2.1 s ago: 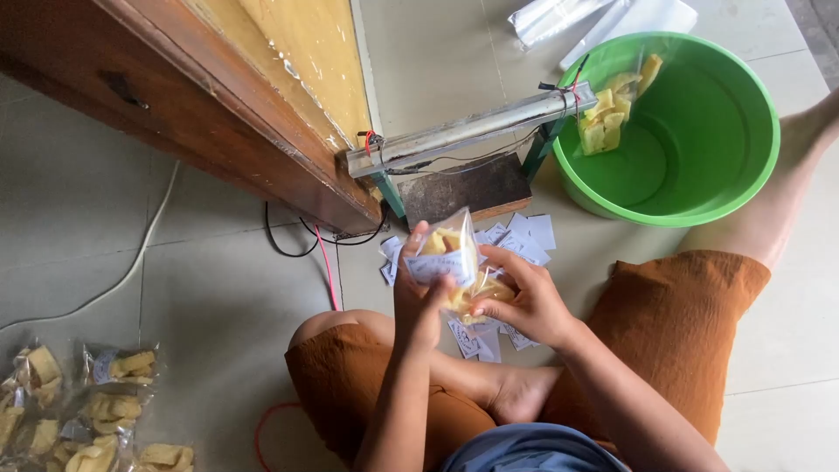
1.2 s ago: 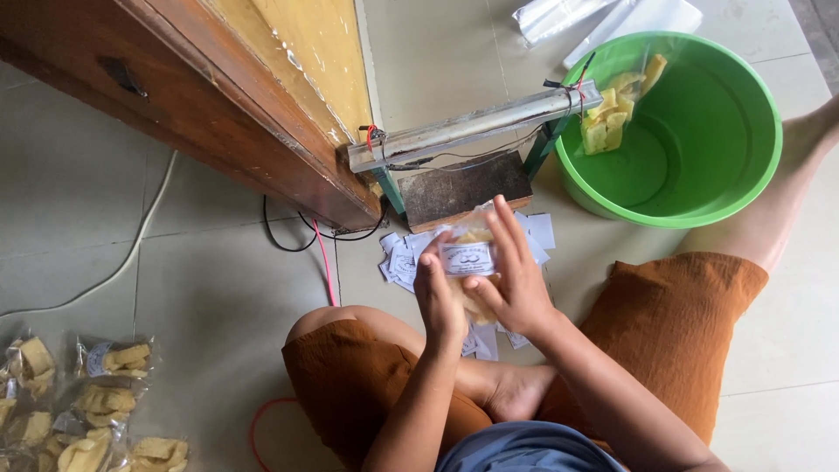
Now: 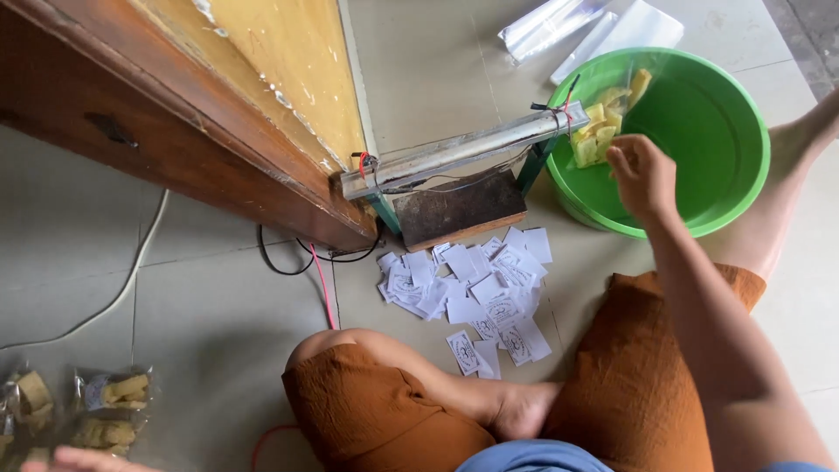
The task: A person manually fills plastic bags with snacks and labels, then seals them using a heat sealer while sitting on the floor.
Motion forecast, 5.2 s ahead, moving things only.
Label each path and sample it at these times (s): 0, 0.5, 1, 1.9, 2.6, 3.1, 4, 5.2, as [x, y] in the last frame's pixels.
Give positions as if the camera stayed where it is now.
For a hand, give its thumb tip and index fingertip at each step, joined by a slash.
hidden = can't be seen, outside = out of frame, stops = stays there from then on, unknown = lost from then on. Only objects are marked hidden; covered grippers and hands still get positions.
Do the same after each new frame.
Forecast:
clear plastic bag of yellow snacks: [593, 139] [601, 146] [485, 336] [448, 320] [463, 320] [458, 309] [498, 320] [500, 314]
white printed paper label: hidden hidden hidden [520, 271] [490, 302] [469, 308] hidden [503, 359]
left hand: outside/[94, 445] [202, 396]/[212, 352] [491, 379]/[478, 283] [463, 340]/[459, 303] [471, 343]/[463, 303] [469, 340]/[461, 299] [493, 386]/[486, 380] [468, 381]/[482, 376]
right hand: [609, 148]/[611, 145] [616, 138]/[620, 132] [507, 319]/[504, 314] [540, 263]/[525, 263] [504, 295]/[495, 297] [564, 241]/[541, 233] [547, 376]/[541, 382] [574, 377]/[560, 375]

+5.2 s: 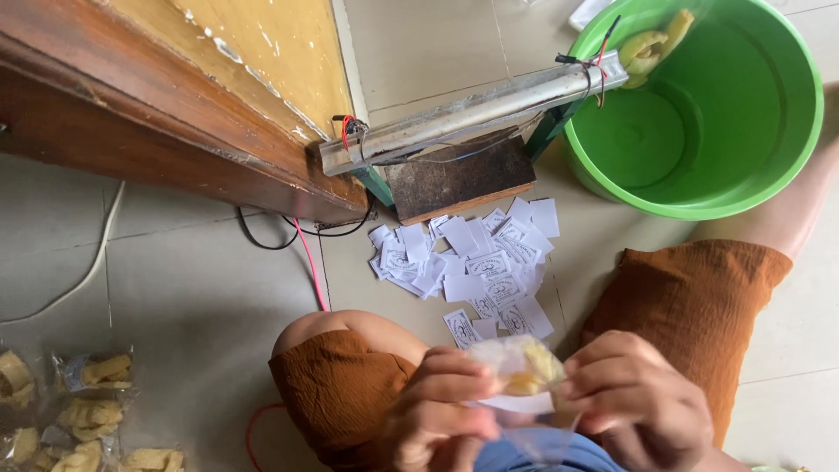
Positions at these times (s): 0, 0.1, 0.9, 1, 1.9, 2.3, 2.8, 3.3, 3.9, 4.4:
clear plastic bag of yellow snacks: [520, 374] [515, 357] [500, 318] [490, 310] [455, 222] [446, 209] [442, 204] [443, 206] [422, 278] [457, 288]
white printed paper label: [516, 403] [505, 380] [500, 333] [491, 326] [454, 220] [446, 205] [442, 201] [443, 202] [419, 288] [459, 297]
left hand: [477, 446]/[492, 428] [459, 379]/[460, 387] [473, 334]/[475, 323] [468, 327]/[465, 318] [398, 190]/[399, 186] [384, 173]/[385, 171] [381, 169]/[384, 168] [381, 169]/[385, 169] [368, 320]/[380, 314] [420, 324]/[430, 312]
right hand: [603, 426]/[583, 415] [600, 365]/[595, 362] [535, 320]/[530, 296] [525, 308]/[523, 289] [491, 157]/[498, 166] [482, 137]/[487, 156] [480, 130]/[484, 153] [481, 133]/[484, 154] [504, 220]/[496, 222] [519, 244]/[513, 248]

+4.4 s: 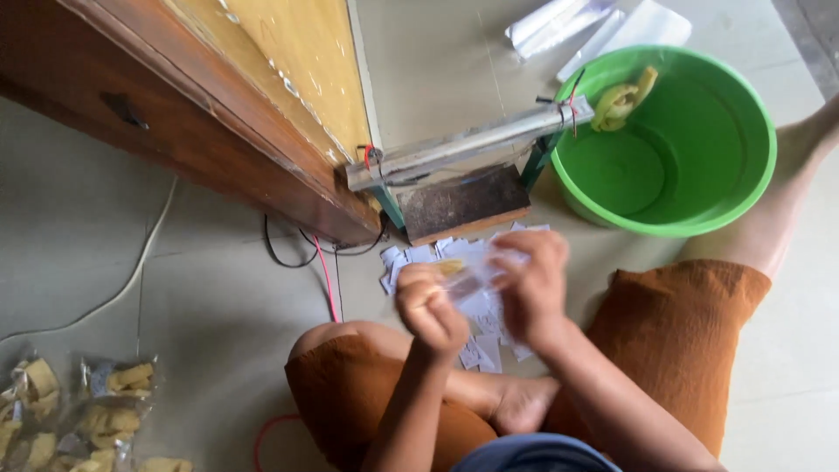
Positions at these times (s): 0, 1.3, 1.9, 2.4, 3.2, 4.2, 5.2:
clear plastic bag of yellow snacks: [461, 277] [484, 294] [518, 271] [480, 269] [489, 321] [484, 295] [483, 280]
left hand: [430, 298]/[439, 293] [455, 290]/[449, 285] [480, 300]/[485, 301] [427, 277]/[436, 286] [487, 330]/[485, 318] [423, 294]/[431, 293] [433, 309]/[441, 306]
right hand: [514, 244]/[510, 248] [509, 316]/[507, 270] [497, 313]/[489, 292] [544, 241]/[539, 224] [506, 330]/[485, 290] [566, 290]/[548, 291] [551, 234]/[545, 230]

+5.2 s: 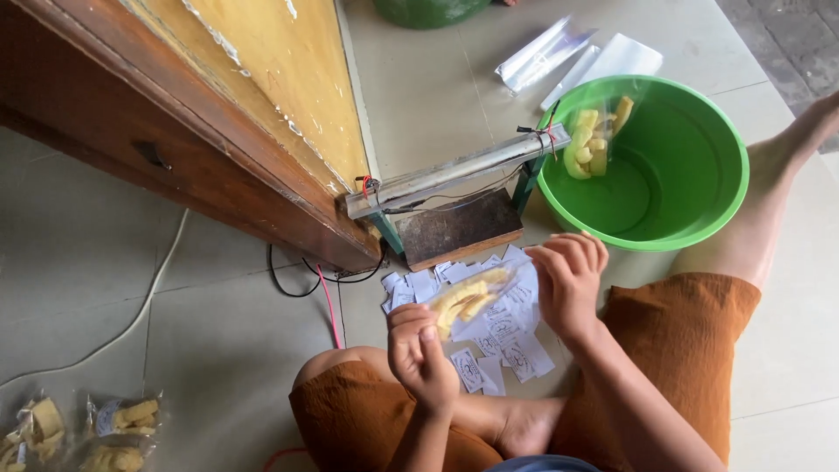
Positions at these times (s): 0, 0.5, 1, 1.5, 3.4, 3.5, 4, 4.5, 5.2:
clear plastic bag of yellow snacks: [472, 299] [506, 305] [473, 315] [485, 299] hidden hidden hidden hidden hidden
clear plastic bag of yellow snacks: [585, 144] [585, 144] [585, 144] [585, 144] [585, 144] [585, 144] [633, 159] [461, 346] [429, 327]
left hand: [425, 328]/[433, 325] [474, 336]/[480, 338] [430, 327]/[436, 332] [452, 326]/[423, 277] [156, 386]/[178, 378] [205, 410]/[193, 364] [404, 349]/[406, 316] [468, 354]/[433, 305] [409, 327]/[387, 302]
right hand: [534, 254]/[528, 250] [494, 331]/[482, 319] [508, 290]/[493, 290] [524, 285]/[521, 252] [605, 184]/[606, 169] [589, 160]/[594, 145] [649, 183]/[657, 177] [532, 316]/[537, 285] [474, 273]/[474, 295]

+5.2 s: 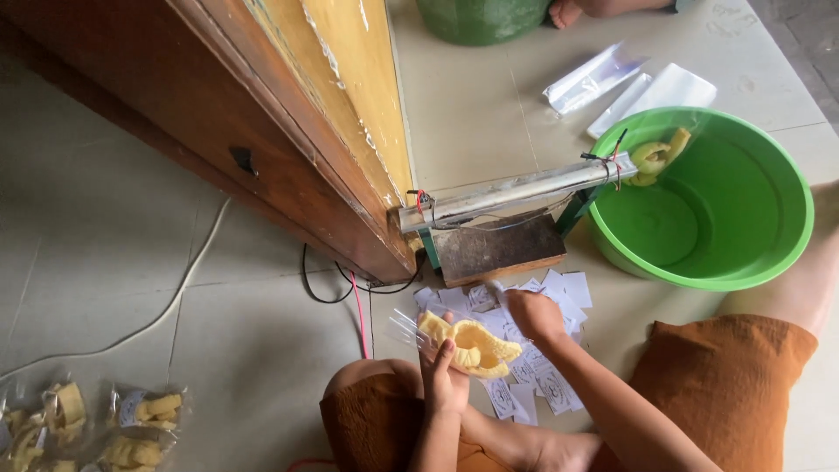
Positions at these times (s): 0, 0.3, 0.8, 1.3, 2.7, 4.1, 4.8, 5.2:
clear plastic bag of yellow snacks: [468, 345] [490, 347] [505, 363] [526, 373] [536, 368] [555, 397] [558, 371] [570, 355]
white printed paper label: hidden hidden [546, 342] [552, 337] [557, 361] [550, 388] [557, 363] [563, 342]
left hand: [450, 344]/[426, 315] [475, 354]/[449, 312] [492, 358]/[483, 327] [543, 398]/[526, 341] [544, 387]/[526, 337] [556, 430]/[515, 341] [518, 372]/[527, 374] [549, 415]/[548, 410]
right hand: [514, 293]/[511, 315] [579, 337]/[578, 336] [544, 341]/[540, 323] [555, 344]/[559, 326] [562, 350]/[555, 344] [560, 365]/[549, 363] [584, 360]/[578, 359] [611, 428]/[598, 409]

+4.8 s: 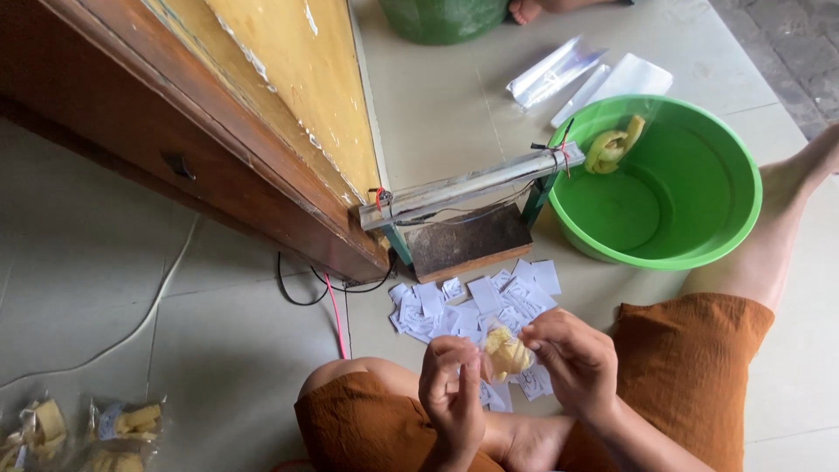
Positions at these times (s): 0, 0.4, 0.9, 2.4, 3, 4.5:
clear plastic bag of yellow snacks: [506, 354] [505, 338] [490, 331] [476, 290] [480, 280] [465, 273]
white printed paper label: [505, 346] [501, 325] hidden hidden hidden hidden
left hand: [471, 358]/[479, 360] [484, 394]/[486, 389] [448, 350]/[449, 356] [456, 314]/[450, 315] [430, 245]/[430, 247] [431, 267]/[429, 266]
right hand: [530, 342]/[526, 341] [545, 403]/[536, 386] [552, 338]/[544, 338] [502, 305]/[507, 301] [505, 223]/[506, 229] [497, 249]/[509, 222]

